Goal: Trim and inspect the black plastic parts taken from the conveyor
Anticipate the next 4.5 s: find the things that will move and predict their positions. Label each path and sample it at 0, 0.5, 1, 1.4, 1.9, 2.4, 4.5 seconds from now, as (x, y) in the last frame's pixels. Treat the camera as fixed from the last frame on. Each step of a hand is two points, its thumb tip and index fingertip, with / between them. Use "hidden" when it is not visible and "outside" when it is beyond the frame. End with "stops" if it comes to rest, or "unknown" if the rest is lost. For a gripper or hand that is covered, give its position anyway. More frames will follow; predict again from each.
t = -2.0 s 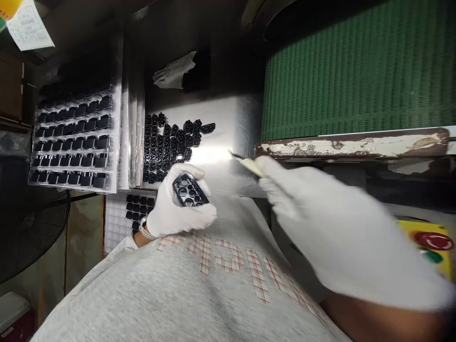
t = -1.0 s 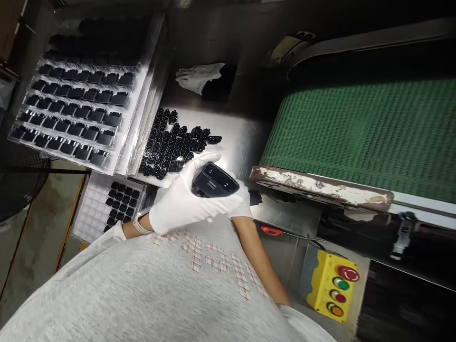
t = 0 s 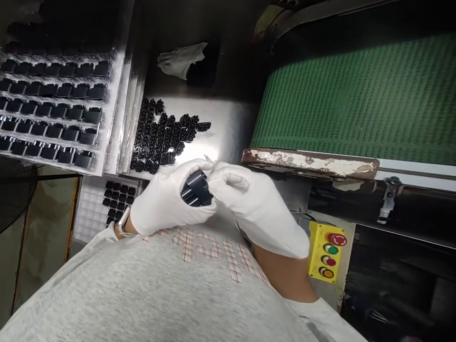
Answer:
black plastic part: (197, 189) (197, 191) (202, 186) (206, 182) (216, 186) (225, 192) hidden
left hand: (212, 195)/(214, 168) (219, 199)/(218, 167) (224, 197)/(220, 178) (205, 178)/(213, 164) (199, 186)/(210, 171) (225, 207)/(227, 177) (228, 170)/(229, 153)
right hand: (207, 183)/(221, 197) (208, 179)/(211, 194) (218, 188)/(220, 197) (208, 194)/(212, 191) (215, 189)/(220, 195) (221, 188)/(217, 189) (212, 177)/(208, 181)

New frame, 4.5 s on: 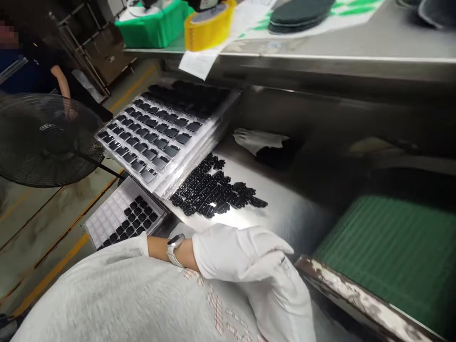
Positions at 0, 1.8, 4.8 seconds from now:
black plastic part: hidden (253, 273) (207, 220)
left hand: (280, 263)/(286, 247) (271, 300)/(306, 292) (221, 231)/(210, 228)
right hand: (257, 258)/(250, 258) (270, 276)/(260, 268) unknown

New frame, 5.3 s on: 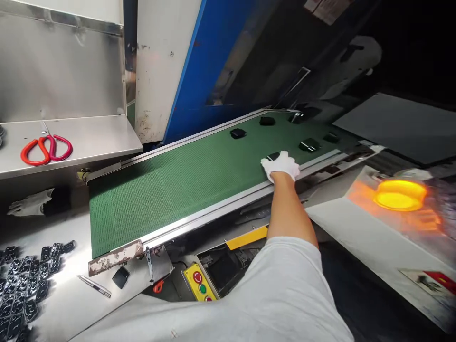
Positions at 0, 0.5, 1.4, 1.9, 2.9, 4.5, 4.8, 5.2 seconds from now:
black plastic part: (274, 157) (244, 183) outside outside outside outside outside (69, 341)
right hand: (262, 162)/(274, 159) (195, 165)/(192, 152) (100, 312)/(95, 296) outside (93, 308)/(88, 316) (63, 341)/outside (64, 337)/outside (71, 319)/(82, 341)

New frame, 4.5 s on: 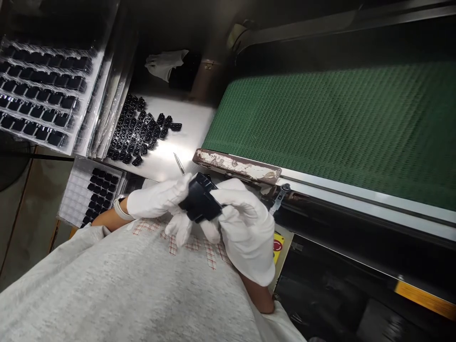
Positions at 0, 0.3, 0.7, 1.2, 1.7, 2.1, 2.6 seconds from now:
left hand: (194, 197)/(207, 194) (215, 192)/(210, 208) (223, 189)/(210, 197) (224, 201)/(213, 200) (223, 200)/(214, 199) (220, 192)/(217, 199) (223, 197)/(215, 198)
right hand: (218, 200)/(209, 201) (208, 194)/(208, 205) (212, 185)/(214, 208) (204, 196)/(210, 205) (200, 199)/(209, 207) (206, 202)/(211, 210) (200, 200)/(214, 206)

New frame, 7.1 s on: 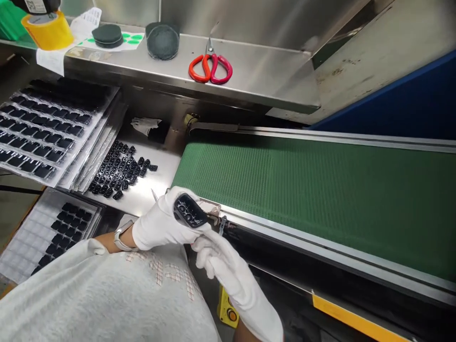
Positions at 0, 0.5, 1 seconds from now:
black plastic part: (190, 211) (161, 220) (136, 215)
left hand: (206, 228)/(194, 201) (175, 231)/(170, 205) (151, 222)/(145, 206)

